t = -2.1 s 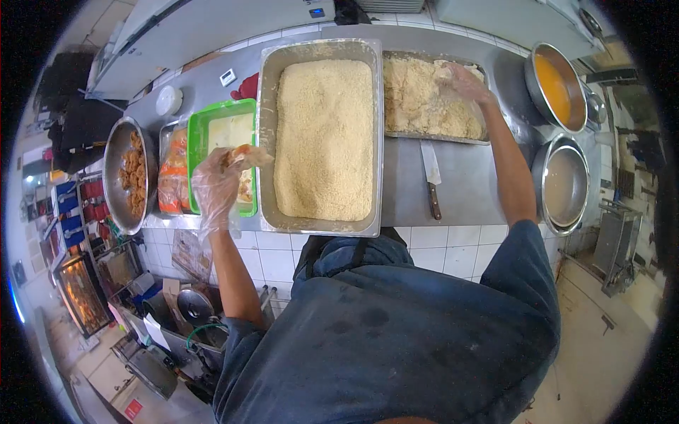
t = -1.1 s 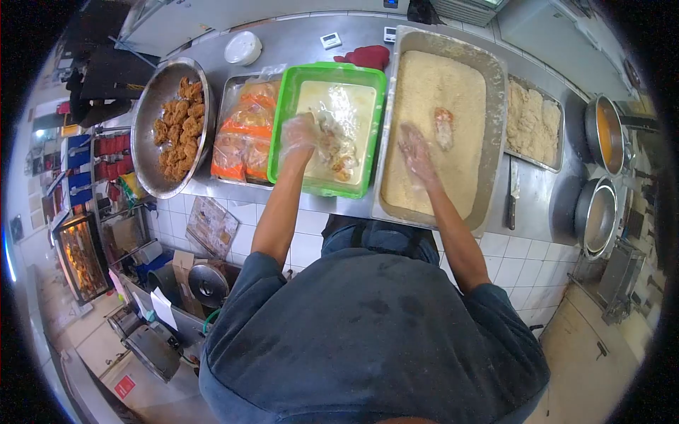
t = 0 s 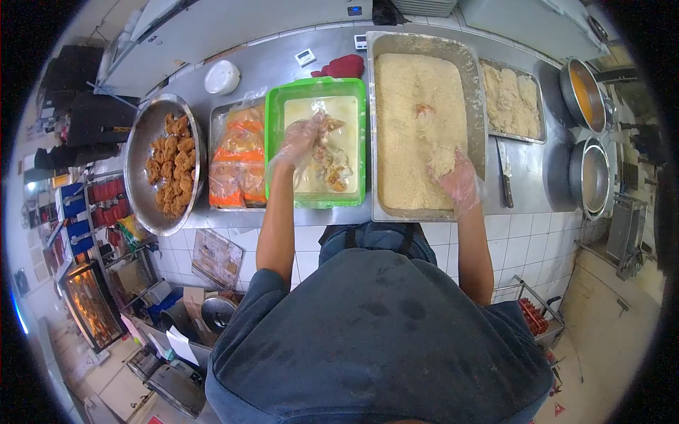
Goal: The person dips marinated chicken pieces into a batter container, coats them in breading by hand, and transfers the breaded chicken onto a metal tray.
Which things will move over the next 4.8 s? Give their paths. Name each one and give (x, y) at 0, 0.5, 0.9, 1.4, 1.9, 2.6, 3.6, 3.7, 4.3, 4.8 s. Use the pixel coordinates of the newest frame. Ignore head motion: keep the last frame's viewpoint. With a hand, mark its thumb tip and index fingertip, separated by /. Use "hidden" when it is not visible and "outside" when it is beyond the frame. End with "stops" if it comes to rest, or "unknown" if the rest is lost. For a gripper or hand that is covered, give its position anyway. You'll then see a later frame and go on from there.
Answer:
battered pink chicken piece: hidden hidden hidden (336, 164) (324, 160) (325, 161) (318, 154) (318, 154) (308, 141) (317, 146)
left hand: (323, 116)/(326, 128) (326, 127)/(316, 125) (329, 121)/(324, 122) (342, 172)/(344, 164) (328, 167)/(325, 156) (328, 168)/(321, 153) (322, 160)/(315, 150) (322, 159)/(315, 150) (314, 146)/(309, 135) (317, 150)/(313, 139)
right hand: (456, 149)/(442, 143) (402, 176)/(425, 166) (396, 164)/(388, 170) (449, 149)/(431, 143) (383, 172)/(379, 160) (454, 129)/(439, 126) (416, 104)/(425, 90) (416, 105)/(425, 92) (410, 123)/(419, 107) (407, 141)/(417, 123)

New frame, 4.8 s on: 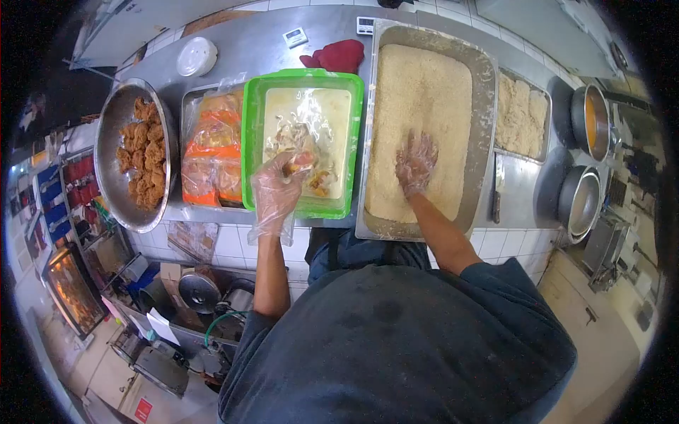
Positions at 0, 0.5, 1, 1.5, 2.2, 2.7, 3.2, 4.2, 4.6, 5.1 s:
chicken piece with orange marinade: hidden hidden (415, 152) (431, 152) (531, 137) (541, 109) stops
battered pink chicken piece: (301, 162) (299, 168) (305, 154) (297, 156) (280, 156) (309, 148) (400, 120) (423, 97) (421, 96) (431, 108)
left hand: (302, 168)/(297, 153) (305, 180)/(299, 166) (307, 181)/(302, 164) (293, 185)/(291, 171) (300, 175)/(287, 162) (349, 163)/(337, 149) (447, 144)/(440, 135) (450, 109)/(437, 107) (443, 111)/(440, 110) (451, 138)/(447, 129)
right hand: (401, 149)/(417, 131) (414, 120)/(427, 108) (405, 153)/(412, 135) (430, 160)/(435, 141) (532, 144)/(539, 130) (535, 111)/(537, 101) (552, 152)/(553, 144) (409, 153)/(406, 137) (395, 161)/(390, 139) (451, 200)/(470, 181)

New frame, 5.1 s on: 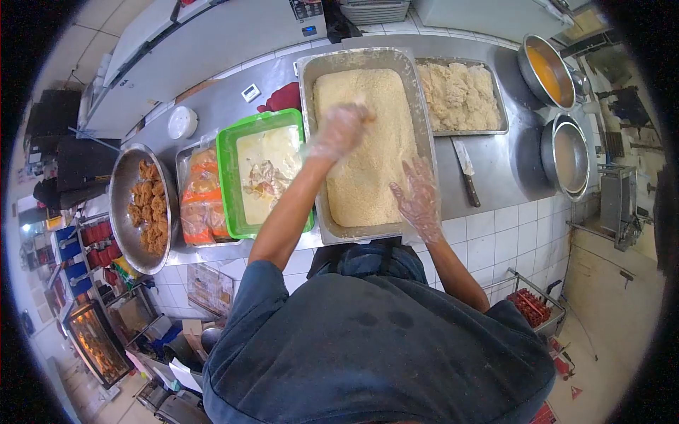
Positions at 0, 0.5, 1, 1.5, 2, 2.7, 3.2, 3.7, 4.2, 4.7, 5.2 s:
battered pink chicken piece: (364, 116) (365, 145) (365, 145) hidden hidden hidden hidden hidden hidden hidden hidden
battered pale chicken piece: hidden hidden hidden (276, 169) (262, 170) (268, 162) (253, 167) (255, 171) (255, 174) (261, 165) (259, 174)
left hand: (371, 129)/(366, 123) (282, 181)/(273, 177) (278, 183)/(269, 177) (266, 183)/(264, 171) (251, 178)/(249, 171) (255, 175)/(254, 168) (250, 173)/(254, 166) (248, 170)/(245, 167) (249, 170)/(246, 165) (251, 163)/(250, 154) (248, 177)/(248, 167)
right hand: (393, 184)/(406, 161) (390, 160)/(400, 145) (359, 192)/(358, 191) (366, 177)/(351, 178) (327, 180)/(330, 172) (385, 169)/(373, 169) (337, 190)/(333, 199) (354, 140)/(364, 127) (355, 129)/(366, 115) (350, 141)/(360, 123) (349, 160)/(360, 142)

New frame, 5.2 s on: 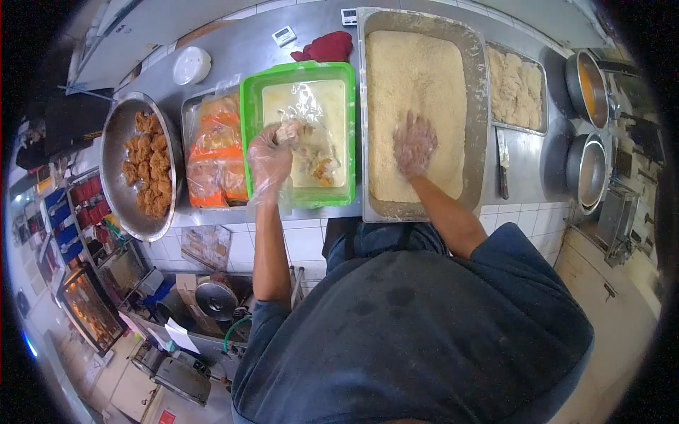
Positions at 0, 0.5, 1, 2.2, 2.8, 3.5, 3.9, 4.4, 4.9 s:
battered pink chicken piece: hidden hidden (406, 130) (547, 107) (540, 82) hidden hidden hidden hidden
battered pale chicken piece: (291, 132) (289, 131) (286, 127) (274, 141) (332, 115) (425, 103) (425, 103) (425, 103) hidden
left hand: (288, 140)/(288, 128) (282, 145)/(279, 134) (284, 141)/(279, 137) (284, 138)/(276, 129) (375, 114)/(367, 99) (425, 164)/(422, 151) (318, 153)/(317, 148) stops
right hand: (399, 131)/(413, 113) (408, 110)/(418, 103) (400, 142)/(410, 116) (546, 113)/(549, 101) (542, 80)/(546, 68) (492, 165)/(493, 150) (376, 127)/(381, 111) (383, 158)/(375, 152) (435, 138)/(451, 129)

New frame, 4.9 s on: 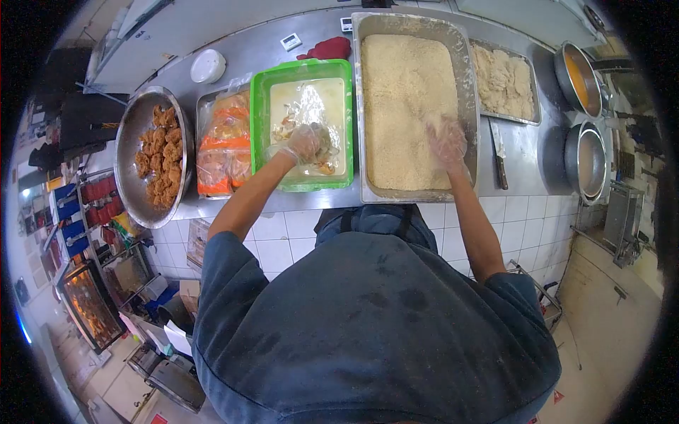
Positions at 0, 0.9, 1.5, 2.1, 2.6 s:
batter-covered chicken piece: (320, 142) (293, 119) (301, 94) (290, 99) (289, 102)
left hand: (317, 145)/(318, 137) (290, 113)/(290, 107) (302, 83)/(296, 78) (289, 95)/(285, 88) (290, 103)/(287, 97)
right hand: (428, 126)/(444, 119) (398, 129)/(381, 134) (372, 113)/(371, 100) (415, 114)/(401, 116) (397, 83)/(408, 70)

